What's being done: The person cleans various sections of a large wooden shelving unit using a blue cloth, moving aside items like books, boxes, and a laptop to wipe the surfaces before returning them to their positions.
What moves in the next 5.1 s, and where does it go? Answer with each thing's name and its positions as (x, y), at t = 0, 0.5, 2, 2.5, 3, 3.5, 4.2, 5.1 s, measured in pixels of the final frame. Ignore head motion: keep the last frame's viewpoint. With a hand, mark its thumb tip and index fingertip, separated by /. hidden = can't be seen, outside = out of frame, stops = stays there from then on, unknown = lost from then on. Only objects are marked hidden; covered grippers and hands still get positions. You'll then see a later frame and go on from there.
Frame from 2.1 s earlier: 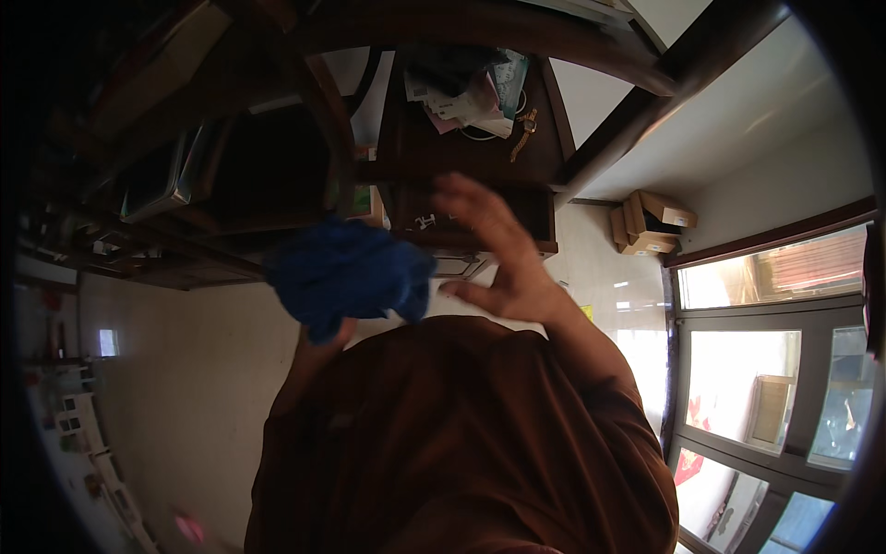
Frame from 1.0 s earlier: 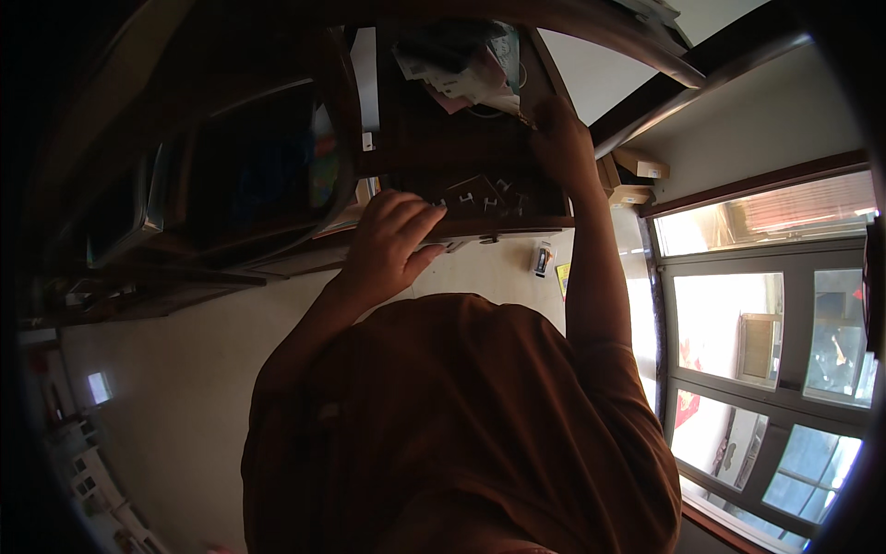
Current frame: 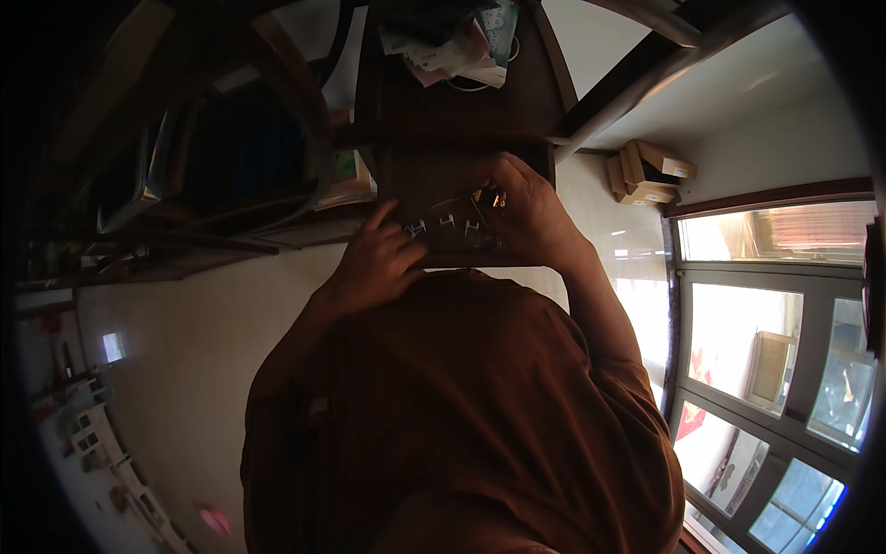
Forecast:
gold wristwatch: (491, 197) (470, 202) (451, 204) (444, 207) (450, 213) (464, 214) (453, 208) (442, 245)
left hand: (418, 269)/(419, 254) (448, 233)/(443, 195) (419, 204)/(439, 196) (403, 202)/(417, 178) (413, 216)/(430, 192) (444, 215)/(453, 198) (442, 211)/(450, 197) (432, 201)/(430, 151)
right hand: (488, 206)/(482, 180) (465, 210)/(462, 182) (478, 218)/(471, 182) (472, 231)/(465, 220) (483, 219)/(469, 218) (483, 228)/(467, 223) (457, 226)/(454, 223) (498, 131)/(496, 109)

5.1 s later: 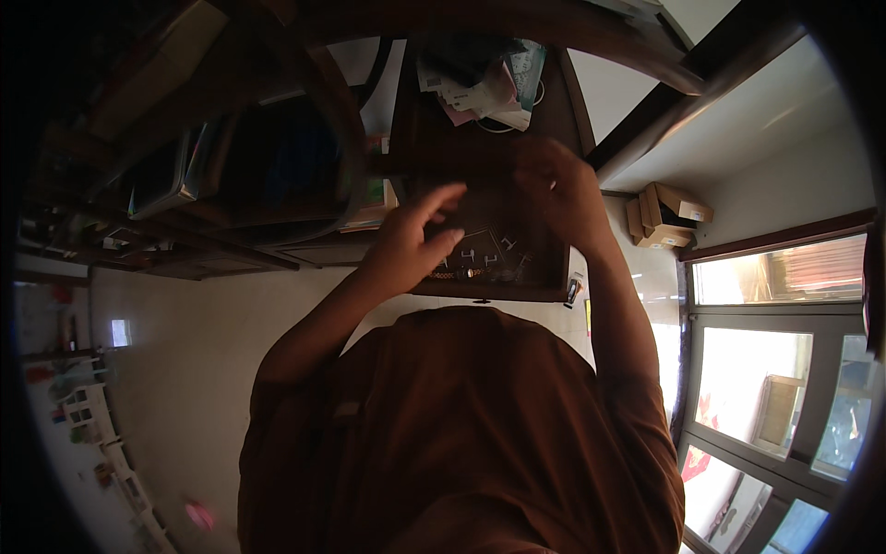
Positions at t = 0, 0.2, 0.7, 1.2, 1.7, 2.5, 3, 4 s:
bundle of papers with black bag: (482, 84) (482, 84) (476, 90) (493, 93) (493, 98) (490, 97) (504, 94) (493, 274)
left hand: (456, 231)/(457, 185) (448, 117)/(412, 94) (469, 90)/(465, 74) (481, 67)/(460, 50) (491, 92)/(461, 55) (498, 77)/(482, 70) (506, 75)/(477, 47) (477, 286)/(461, 217)
right hand: (521, 170)/(520, 150) (519, 78)/(533, 59) (480, 77)/(494, 52) (528, 70)/(551, 63) (502, 92)/(526, 76) (494, 88)/(516, 66) (507, 79)/(525, 56) (505, 347)/(526, 257)

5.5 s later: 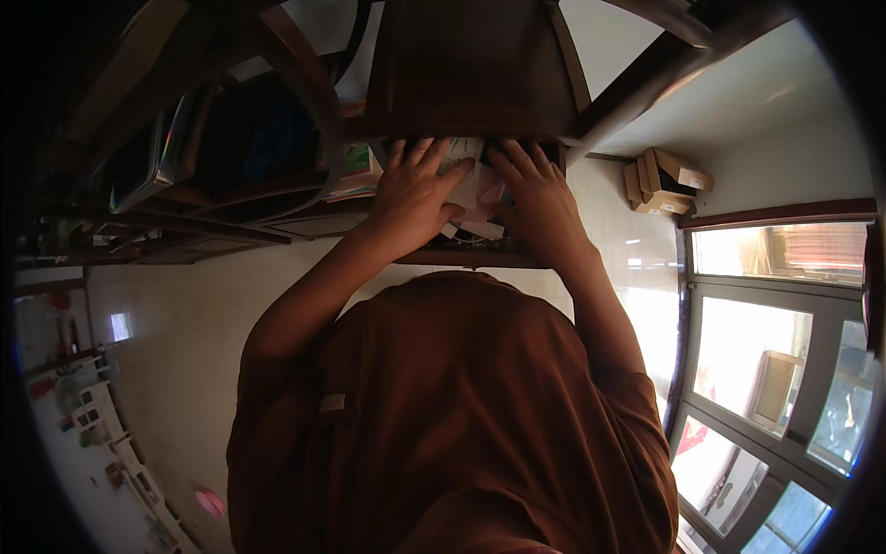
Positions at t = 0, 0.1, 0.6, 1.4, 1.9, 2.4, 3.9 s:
blue cloth: (278, 141) (278, 141) (278, 141) (278, 141) (297, 116) (316, 153) (440, 49)
dark wooden drawer: (473, 208) (473, 208) (475, 203) (467, 149) (456, 152) stops
left hand: (459, 214)/(471, 173) (458, 221)/(472, 181) (426, 264)/(435, 220) (417, 147)/(418, 110) (301, 147)/(270, 130) (326, 181)/(313, 170) (365, 67)/(357, 64)
right hand: (496, 204)/(496, 153) (503, 227)/(501, 176) (520, 268)/(519, 240) (525, 141)/(518, 111) (525, 146)/(524, 113) (525, 150)/(526, 121) outside

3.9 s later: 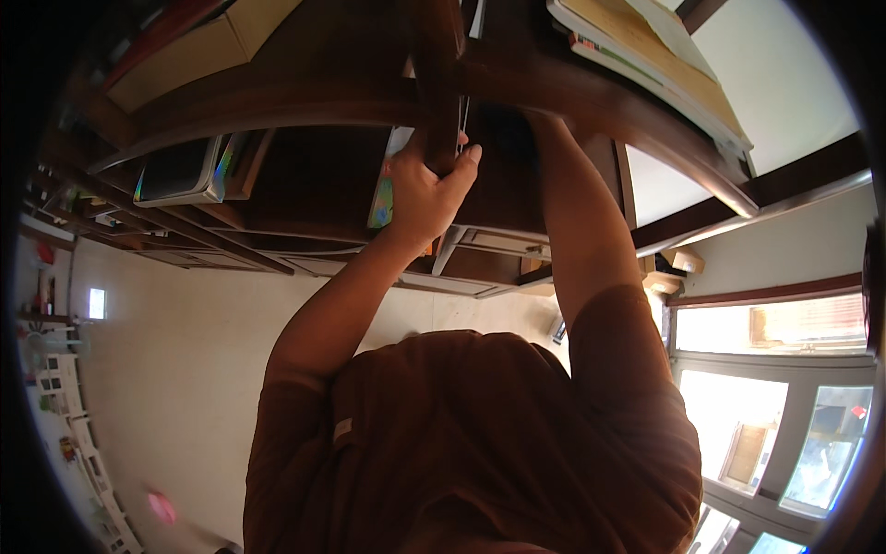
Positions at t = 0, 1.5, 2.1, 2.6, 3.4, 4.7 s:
blue cloth: (507, 132) (512, 127) (534, 145) (533, 140) (558, 152) (343, 282)
left hand: (471, 152)/(464, 147) (461, 150)/(456, 142) (464, 155)/(461, 147) (463, 154)/(461, 140) (460, 149)/(455, 142) (329, 269)/(326, 248)
right hand: (522, 68)/(534, 41) (508, 56)/(514, 34) (545, 71)/(553, 50) (553, 73)/(561, 53) (574, 99)/(584, 79) (342, 284)/(351, 253)

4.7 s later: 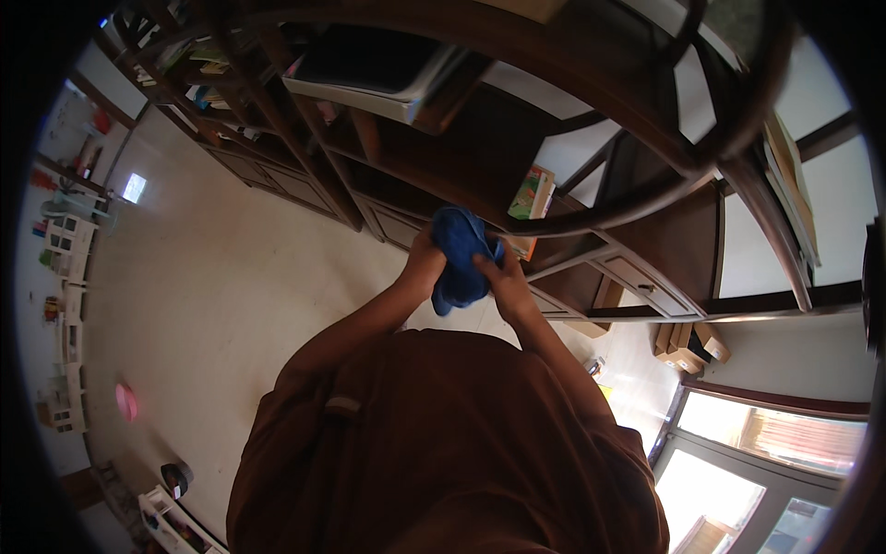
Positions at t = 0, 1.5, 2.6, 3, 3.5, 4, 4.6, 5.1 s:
blue cloth: (461, 256) (425, 164) stops
book stack with green magazine on top: (538, 194) (538, 194) (521, 232) (514, 257) (551, 325) (697, 285) (683, 206) (684, 203)
left hand: (462, 239)/(459, 218) (436, 317)/(439, 313) (467, 241)/(471, 243) (468, 269)/(471, 270) (475, 338)/(488, 313) (664, 274)/(662, 252) (667, 206)/(650, 177) (669, 223)/(675, 178)
right hand: (474, 257)/(484, 232) (512, 242)/(521, 249) (505, 273)/(502, 271) (504, 291)/(501, 281) (502, 369)/(516, 344) (691, 319)/(692, 299) (691, 224)/(707, 221) (691, 222)/(703, 210)

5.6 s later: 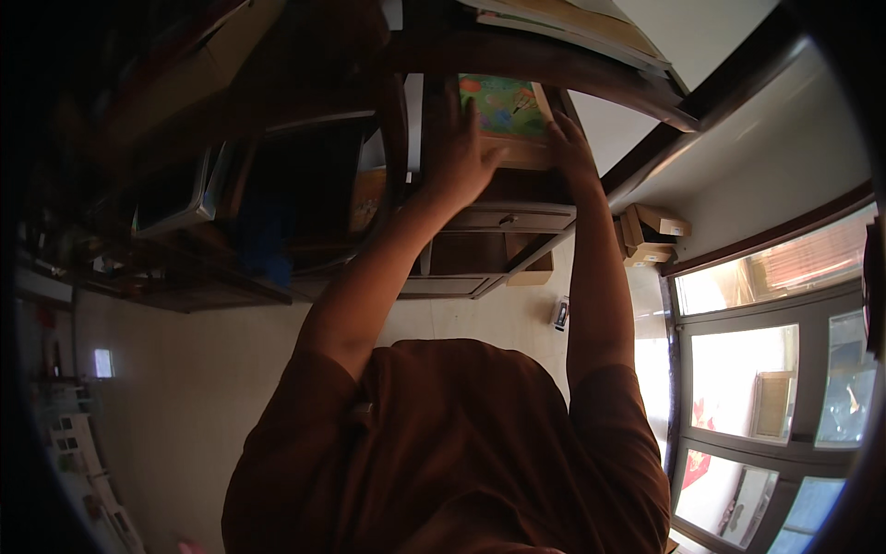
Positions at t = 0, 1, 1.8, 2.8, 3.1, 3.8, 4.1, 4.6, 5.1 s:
book stack with orange book on top: (368, 198) (404, 209) (379, 277) (386, 321) (465, 301) (503, 101) (503, 114) (517, 110) (517, 106)
left hand: (502, 146)/(477, 95) (370, 248)/(358, 246) (353, 266)/(357, 265) (373, 379)/(362, 344) (434, 374)/(421, 324) (474, 76)/(462, 87) (479, 94)/(458, 100) (501, 111)/(449, 88) (417, 317)/(410, 289)
right hand: (551, 122)/(552, 112) (405, 239)/(413, 231) (405, 260)/(404, 266) (434, 368)/(440, 341) (514, 356)/(519, 321) (556, 88)/(547, 95) (545, 99)/(535, 102) (582, 97)/(579, 101) (448, 322)/(440, 287)

